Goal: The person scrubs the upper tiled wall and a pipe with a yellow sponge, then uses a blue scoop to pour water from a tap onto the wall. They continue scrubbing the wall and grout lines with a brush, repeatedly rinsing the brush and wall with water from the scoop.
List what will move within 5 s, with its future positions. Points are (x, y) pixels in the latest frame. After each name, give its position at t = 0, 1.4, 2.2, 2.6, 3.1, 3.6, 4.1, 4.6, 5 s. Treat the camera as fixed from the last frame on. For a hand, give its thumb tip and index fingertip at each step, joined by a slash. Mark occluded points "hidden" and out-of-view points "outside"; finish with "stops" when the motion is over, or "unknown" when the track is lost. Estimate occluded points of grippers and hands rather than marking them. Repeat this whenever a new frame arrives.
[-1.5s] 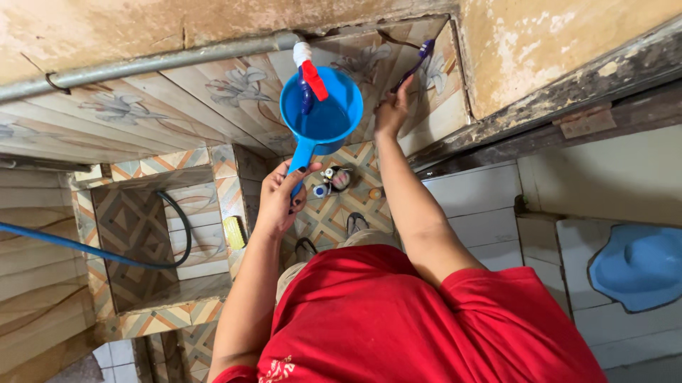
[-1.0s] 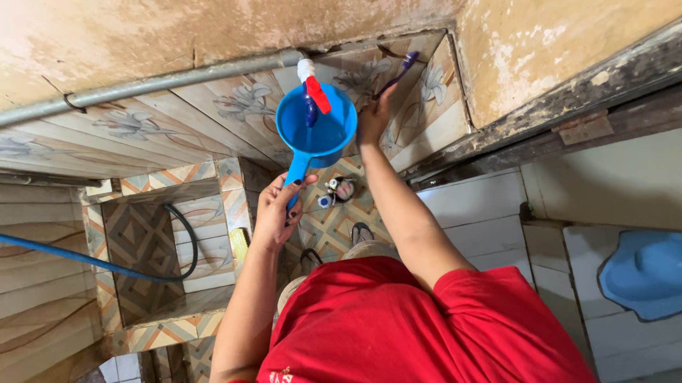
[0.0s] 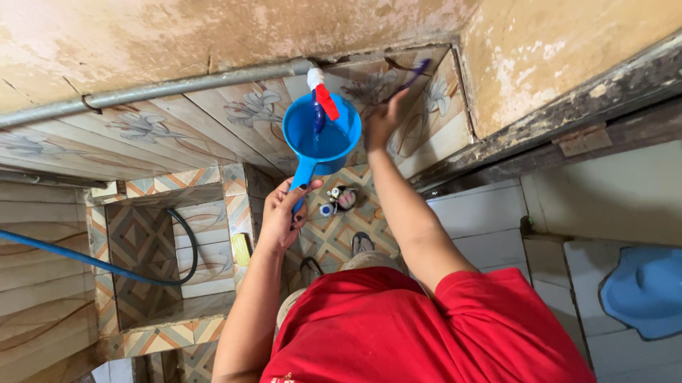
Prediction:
blue plastic water scoop: (321, 132) (321, 133) (319, 133) (314, 135) (319, 144) (319, 148) (317, 145) stops
purple toothbrush: (412, 78) (409, 86) (376, 104) (380, 106) (390, 103) (364, 83) (358, 78) (353, 77) (368, 75)
right hand: (380, 106)/(402, 87) (385, 115)/(403, 92) (358, 124)/(373, 108) (372, 123)/(369, 117) (392, 137)/(393, 110) (398, 96)/(381, 80) (395, 94)/(373, 75) (389, 86)/(371, 75) (402, 81)/(381, 71)

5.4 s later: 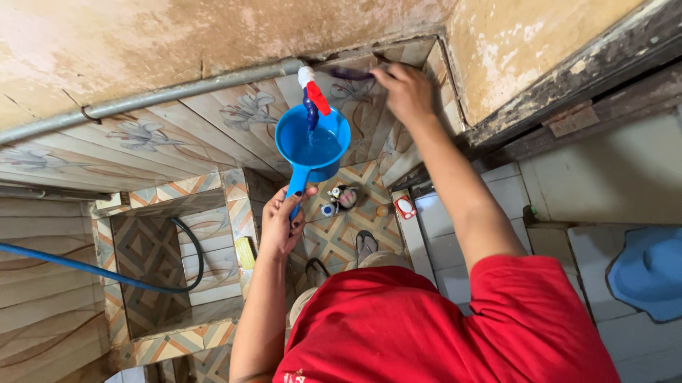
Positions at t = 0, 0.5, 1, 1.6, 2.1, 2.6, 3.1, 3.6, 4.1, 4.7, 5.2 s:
blue plastic water scoop: (312, 141) (312, 143) (313, 141) (312, 142) (313, 143) (313, 145) (314, 185) (328, 138) (328, 166) (332, 129) (331, 190)
purple toothbrush: (355, 74) (343, 84) (355, 78) (375, 80) (332, 75) (338, 97) (397, 144) (433, 168) (455, 181) (436, 190) (455, 191)
red tap handle: (318, 99) (318, 99) (318, 99) (318, 99) (317, 100) (325, 94) (328, 85) (328, 85) (328, 85) (328, 85) hidden
left hand: (296, 193)/(303, 188) (296, 196)/(301, 190) (296, 194)/(301, 187) (295, 194)/(301, 187) (297, 190)/(304, 183) (293, 195)/(301, 188) (298, 217)/(302, 214) (321, 173)/(322, 171) (339, 189)/(335, 190) (336, 154)/(333, 154) (337, 194)/(337, 197)
right hand: (394, 86)/(372, 73) (382, 95)/(361, 82) (391, 95)/(373, 79) (399, 102)/(388, 84) (318, 108)/(322, 95) (347, 100)/(322, 87) (387, 159)/(382, 158) (422, 188)/(413, 194) (447, 201)/(439, 206) (441, 211)/(432, 203) (459, 209)/(449, 200)

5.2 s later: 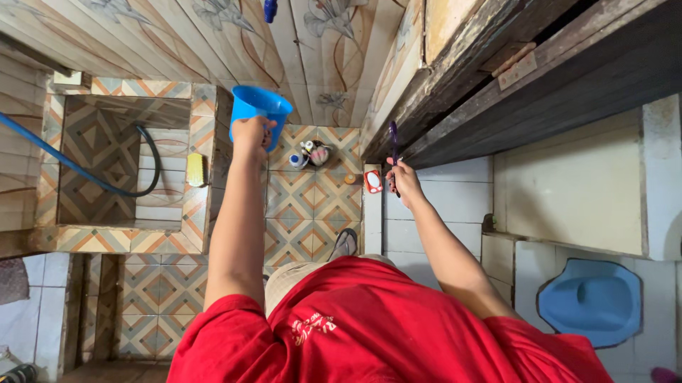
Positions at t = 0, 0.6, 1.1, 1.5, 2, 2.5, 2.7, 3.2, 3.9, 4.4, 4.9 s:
blue plastic water scoop: (260, 113) (336, 51) (302, 105) (339, 63) (259, 181) (163, 99) (163, 112) (158, 207) (121, 238) (99, 224) (106, 214)
purple toothbrush: (394, 151) (394, 147) (397, 150) (401, 149) (382, 154) (377, 162) (375, 155) (340, 171) (269, 167) stops
left hand: (266, 119)/(265, 121) (331, 83)/(329, 81) (320, 118)/(320, 124) (345, 99)/(344, 102) (271, 170)/(273, 173) (216, 95)/(213, 100) (196, 105)/(195, 109) (174, 217)/(179, 215) (135, 259)/(146, 254) (115, 256)/(135, 249) (122, 254)/(141, 248)
right hand: (394, 169)/(387, 160) (394, 166)/(388, 158) (396, 171)/(391, 163) (397, 169)/(391, 160) (373, 169)/(367, 164) (370, 174)/(364, 172) (365, 167)/(360, 164) (313, 183)/(312, 181) (224, 159)/(227, 158) (147, 212)/(152, 223) (130, 227)/(131, 228)

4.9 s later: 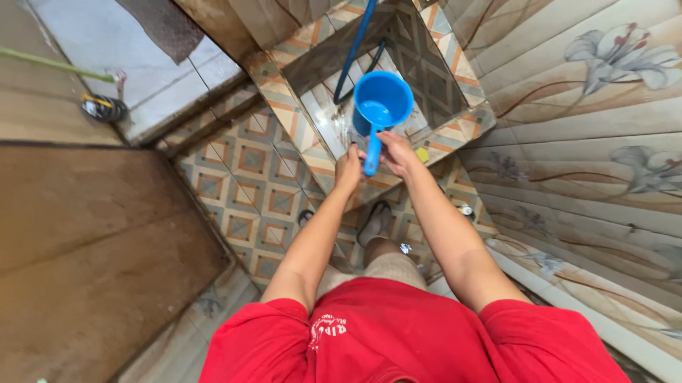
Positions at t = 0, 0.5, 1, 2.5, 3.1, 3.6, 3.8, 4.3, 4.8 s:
blue plastic water scoop: (382, 104) (369, 97) (400, 92) (473, 125) (393, 92) (351, 84) (346, 75) (353, 74) (382, 91)
yellow scrubbing sponge: (422, 155) (422, 155) (422, 155) (422, 155) (422, 155) (422, 155) (398, 146) (453, 124) (484, 105)
left hand: (354, 144)/(363, 155) (302, 131)/(292, 118) (304, 125)/(297, 108) (407, 169)/(409, 134) (376, 114)/(381, 114) (345, 95)/(350, 95) (335, 89)/(339, 88) (344, 91)/(343, 89) (381, 112)/(372, 104)
right hand: (380, 133)/(377, 133) (365, 115)/(366, 113) (378, 107)/(383, 105) (485, 152)/(487, 143) (403, 118)/(404, 107) (357, 121)/(359, 107) (382, 133)/(397, 123) (433, 141)/(435, 123) (467, 120)/(465, 102)

